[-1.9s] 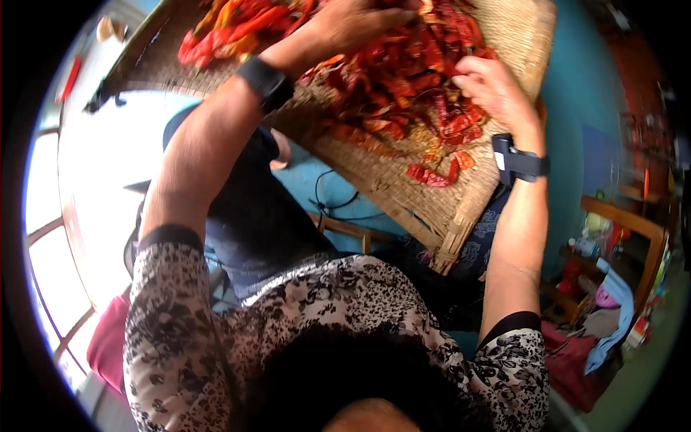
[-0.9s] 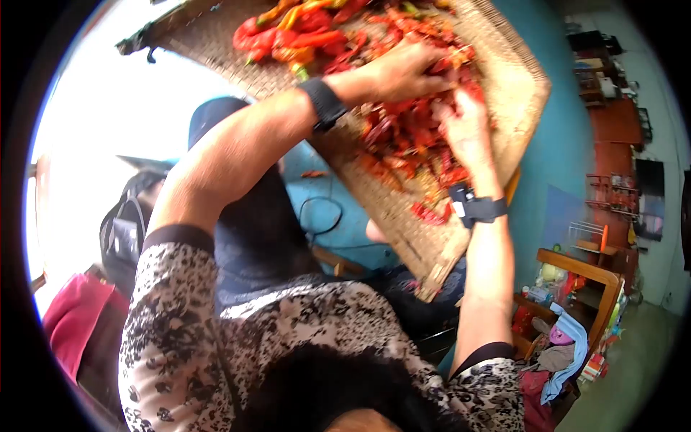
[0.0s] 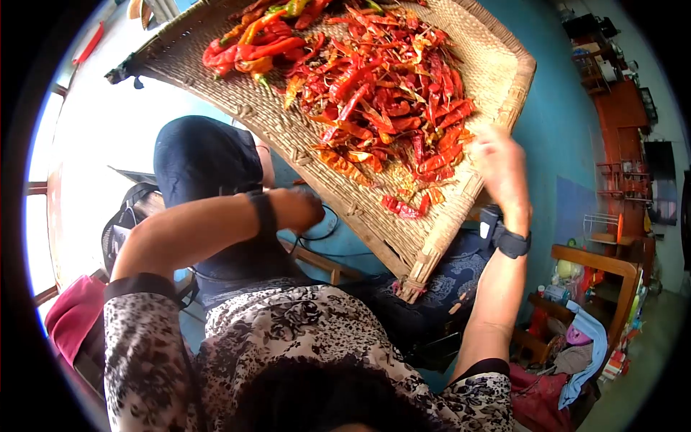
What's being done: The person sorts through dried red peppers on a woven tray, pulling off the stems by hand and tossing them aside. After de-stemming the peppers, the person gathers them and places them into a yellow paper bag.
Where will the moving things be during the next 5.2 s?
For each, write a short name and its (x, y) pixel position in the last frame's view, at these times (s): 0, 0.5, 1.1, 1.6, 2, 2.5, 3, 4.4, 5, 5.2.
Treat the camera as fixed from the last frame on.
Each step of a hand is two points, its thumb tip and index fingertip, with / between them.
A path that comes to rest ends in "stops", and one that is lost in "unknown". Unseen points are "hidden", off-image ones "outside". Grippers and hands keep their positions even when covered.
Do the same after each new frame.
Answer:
short dried red pepper: (399, 206) (399, 206) (399, 206) (429, 174) (520, 165) hidden hidden hidden hidden hidden
dried red pepper: hidden hidden hidden hidden hidden hidden hidden hidden (555, 109) (528, 135)
left hand: (308, 221)/(306, 214) (302, 192)/(296, 189) (306, 196)/(298, 192) (313, 218)/(309, 206) (327, 268)/(317, 254) (350, 176)/(397, 150) (391, 111)/(407, 101) (395, 94)/(421, 71) (368, 74)/(377, 62) (379, 68)/(388, 56)
right hand: (475, 149)/(477, 135) (450, 150)/(449, 144) (411, 192)/(418, 172) (429, 171)/(431, 169) (517, 160)/(528, 160) (449, 118)/(450, 89) (427, 78)/(426, 86) (382, 136)/(389, 121) (556, 119)/(549, 126) (535, 139)/(543, 139)

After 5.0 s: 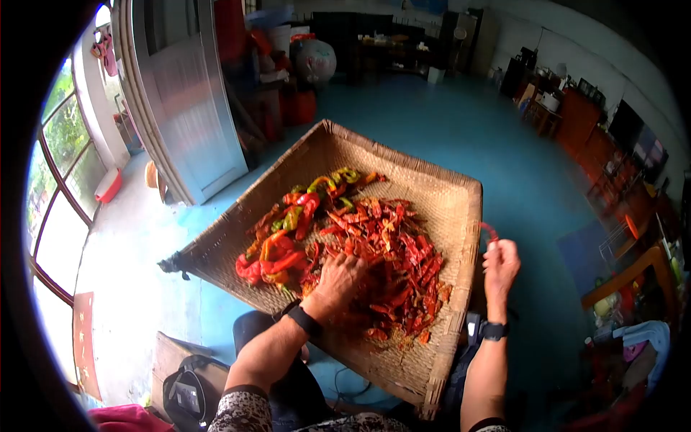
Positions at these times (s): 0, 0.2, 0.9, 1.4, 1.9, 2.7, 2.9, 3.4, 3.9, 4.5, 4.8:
dried red pepper: (489, 231) (484, 258) hidden hidden hidden hidden hidden hidden hidden hidden hidden
dried red pepper: hidden hidden hidden (421, 246) (445, 248) hidden hidden hidden hidden hidden hidden
dried red pepper: hidden hidden hidden hidden hidden (405, 241) (419, 241) hidden hidden hidden hidden
left hand: (355, 272)/(358, 263) (360, 268)/(363, 258) (381, 275)/(384, 263) (373, 278)/(378, 272) (363, 278)/(371, 268) (364, 266)/(365, 255) (362, 268)/(364, 257) (367, 271)/(368, 260) (370, 270)/(369, 260) (392, 291)/(389, 281) (394, 295)/(388, 279)
right hand: (491, 240)/(490, 246) (490, 258)/(497, 252) (439, 254)/(440, 244) (427, 264)/(420, 250) (444, 252)/(449, 255) (411, 262)/(408, 247) (450, 254)/(447, 240) (440, 264)/(442, 252) (441, 257)/(439, 251) (404, 287)/(400, 270) (473, 244)/(475, 238)

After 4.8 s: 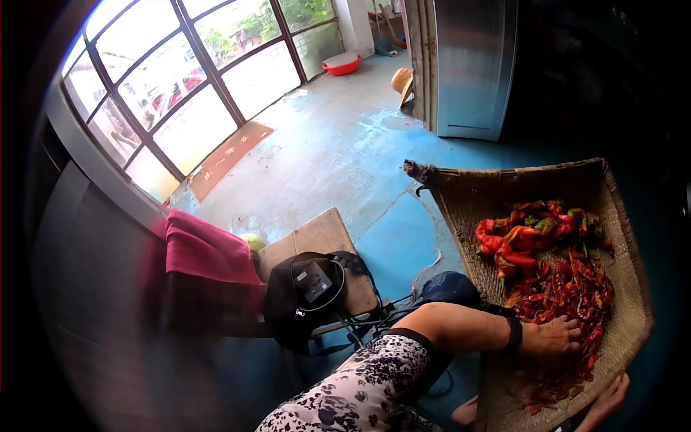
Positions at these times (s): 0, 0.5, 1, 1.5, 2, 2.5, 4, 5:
left hand: (560, 362)/(568, 345) (565, 329)/(572, 325) (577, 323)/(585, 323) (579, 314)/(585, 314) (577, 326)/(585, 327) (557, 354)/(578, 347) (568, 333)/(575, 328) (560, 339)/(578, 332)
right hand: (619, 374)/(623, 370) (573, 374)/(587, 350) (596, 358)/(609, 345) (609, 360)/(612, 354) (605, 363)/(615, 354) (620, 379)/(620, 384) (566, 350)/(575, 344) (613, 375)/(621, 372)

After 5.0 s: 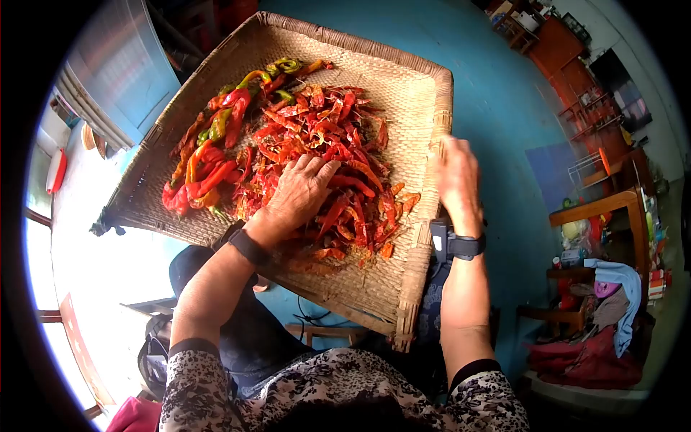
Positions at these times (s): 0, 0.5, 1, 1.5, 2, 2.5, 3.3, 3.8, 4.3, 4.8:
dried red pepper: (352, 184) (344, 181) (454, 151) hidden hidden hidden hidden hidden hidden hidden
dried red pepper: hidden hidden hidden hidden hidden (337, 151) (352, 177) (447, 151) hidden hidden
left hand: (324, 186)/(334, 162) (324, 191)/(323, 173) (320, 169)/(317, 154) (335, 180)/(331, 150) (320, 194)/(319, 188) (300, 174)/(309, 139) (327, 177)/(329, 169) (348, 208)/(349, 187) (320, 172)/(320, 159) (312, 180)/(322, 161)
right hand: (432, 149)/(441, 137) (369, 183)/(371, 176) (458, 148)/(466, 139) (388, 155)/(386, 150) (413, 150)/(421, 131) (348, 163)/(361, 152) (369, 172)/(366, 167) (461, 143)/(464, 135) (382, 165)/(377, 163) (467, 151)/(471, 141)

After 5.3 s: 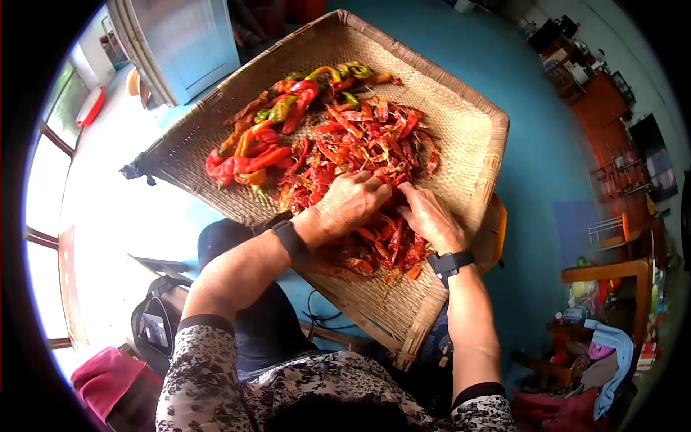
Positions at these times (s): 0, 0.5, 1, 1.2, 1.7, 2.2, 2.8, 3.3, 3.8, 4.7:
dried red pepper: (397, 192) (452, 183) hidden hidden hidden hidden hidden hidden hidden hidden
dried red pepper: hidden hidden (408, 187) (398, 192) (523, 192) hidden hidden hidden hidden hidden
dried red pepper: hidden hidden hidden hidden hidden hidden hidden (444, 180) (524, 188) hidden
left hand: (376, 198)/(383, 188) (367, 191)/(369, 183) (395, 202)/(400, 166) (392, 209)/(403, 190) (382, 241)/(392, 217) (377, 178)/(374, 170) (388, 221)/(387, 203) (375, 198)/(385, 188) (379, 178)/(388, 153) (385, 231)/(401, 214)
right hand: (404, 208)/(401, 185) (439, 185)/(439, 177) (411, 194)/(411, 181) (401, 200)/(398, 190) (515, 191)/(527, 182) (415, 229)/(417, 220) (398, 204)/(399, 191) (446, 180)/(449, 175) (514, 189)/(539, 178) (528, 192)/(540, 185)

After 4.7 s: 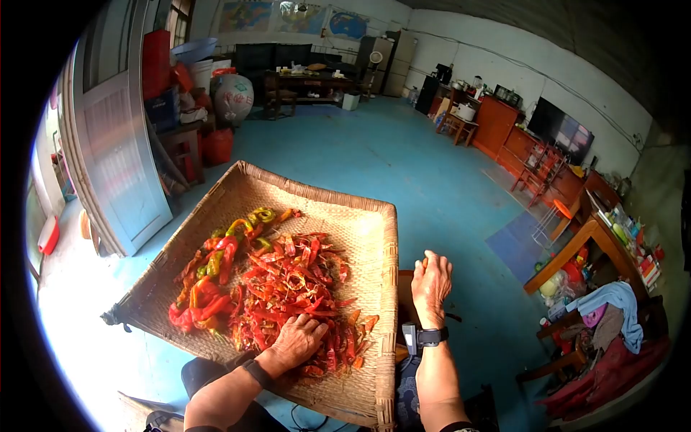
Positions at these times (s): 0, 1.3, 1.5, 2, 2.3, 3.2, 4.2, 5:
dried orange-red pepper: hidden (395, 260) (410, 261) hidden hidden hidden hidden hidden
dried red pepper: hidden hidden hidden (309, 303) (335, 300) hidden hidden hidden
left hand: (321, 339)/(328, 322) (282, 283)/(284, 282) (285, 286)/(286, 285) (300, 300)/(303, 299) (283, 285)/(285, 284) (282, 284)/(285, 281) (290, 312)/(292, 305) (271, 284)/(271, 276)
right hand: (421, 260)/(429, 249) (380, 258)/(379, 254) (407, 258)/(417, 246) (318, 316)/(311, 306) (329, 290)/(326, 284) (318, 305)/(319, 294) (344, 300)/(342, 283) (359, 276)/(359, 272)

